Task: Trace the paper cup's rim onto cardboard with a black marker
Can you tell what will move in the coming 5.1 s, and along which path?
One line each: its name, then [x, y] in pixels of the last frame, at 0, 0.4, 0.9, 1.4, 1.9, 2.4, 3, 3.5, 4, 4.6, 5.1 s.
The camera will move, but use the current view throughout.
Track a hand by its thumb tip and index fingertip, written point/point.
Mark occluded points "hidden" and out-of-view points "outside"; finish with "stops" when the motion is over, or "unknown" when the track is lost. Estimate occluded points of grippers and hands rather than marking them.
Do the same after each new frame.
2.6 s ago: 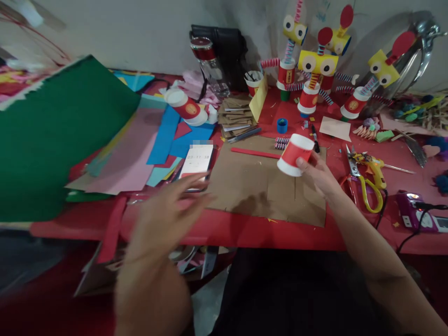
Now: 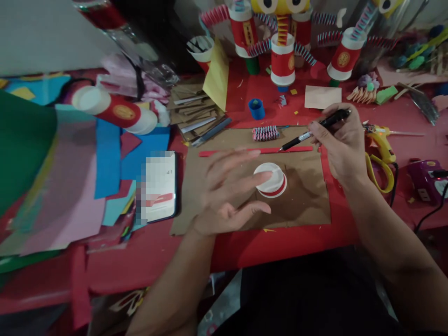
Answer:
black marker pen: [316, 130] [301, 146] [296, 149] [296, 151] [297, 153] [299, 155] [301, 152] [300, 161] [290, 214] [266, 222] [256, 217]
left hand: [269, 204]/[267, 175] [269, 194]/[284, 187] [265, 191]/[288, 184] [263, 190]/[285, 183] [264, 190]/[286, 186] [265, 188]/[282, 187] [266, 188]/[281, 187] [266, 188]/[278, 189] [270, 190]/[280, 190] [269, 189]/[279, 189] [266, 187]/[279, 186]
right hand: [311, 122]/[322, 114] [291, 145]/[295, 134] [288, 150]/[289, 145] [288, 151]/[288, 145] [288, 157]/[288, 152] [294, 156]/[292, 152] [295, 152]/[294, 146] [293, 160]/[291, 157] [284, 213]/[283, 222] [255, 243]/[249, 255] [243, 240]/[240, 253]

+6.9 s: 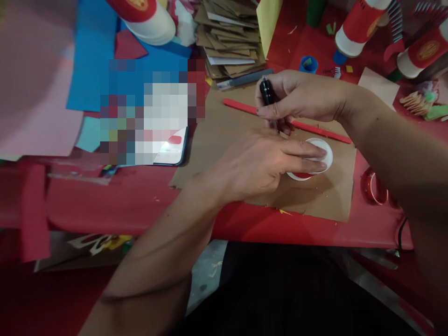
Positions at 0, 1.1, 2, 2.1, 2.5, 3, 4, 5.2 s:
red and white paper cup: [311, 160] [311, 160] [311, 160] [308, 162] [306, 135] [239, 83] [270, 82] [270, 82]
black marker pen: [270, 103] [308, 99] [411, 163] [415, 135] [356, 127] [358, 124] [358, 118] [349, 116]
left hand: [281, 157]/[321, 167] [289, 159]/[321, 169] [295, 169]/[320, 174] [298, 174]/[323, 173] [310, 152]/[314, 108] [247, 93]/[213, 32] [252, 89]/[237, 37] [301, 166]/[313, 142]
right hand: [252, 115]/[265, 114] [296, 94]/[307, 89] [419, 159]/[433, 166] [418, 130]/[434, 135] [345, 141]/[340, 136] [350, 140]/[342, 138] [339, 137]/[338, 123] [344, 134]/[334, 125]

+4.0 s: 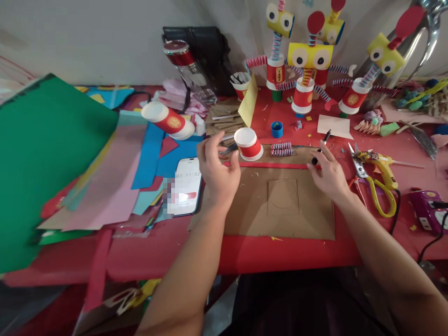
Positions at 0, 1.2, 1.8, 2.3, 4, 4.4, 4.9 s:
small brown cardboard square: [283, 196] [283, 195] [278, 191] [277, 181] [282, 174] [273, 171] [284, 177]
black marker pen: [321, 147] [315, 147] [310, 144] [306, 140] stops
scissors with red and yellow handles: [367, 182] [367, 182] [367, 182] [367, 182] [367, 182] [362, 182] [371, 190]
left hand: [237, 152]/[223, 131] [280, 196]/[285, 175] [277, 186]/[280, 170] [274, 176]/[271, 160] [285, 175]/[281, 155] [277, 172]/[272, 151] [289, 179]/[283, 154]
right hand: [311, 165]/[307, 154] [314, 161]/[305, 156] [310, 161]/[304, 153] [308, 161]/[301, 159] [326, 249]/[311, 248] [359, 203]/[365, 187] [374, 208]/[355, 185]

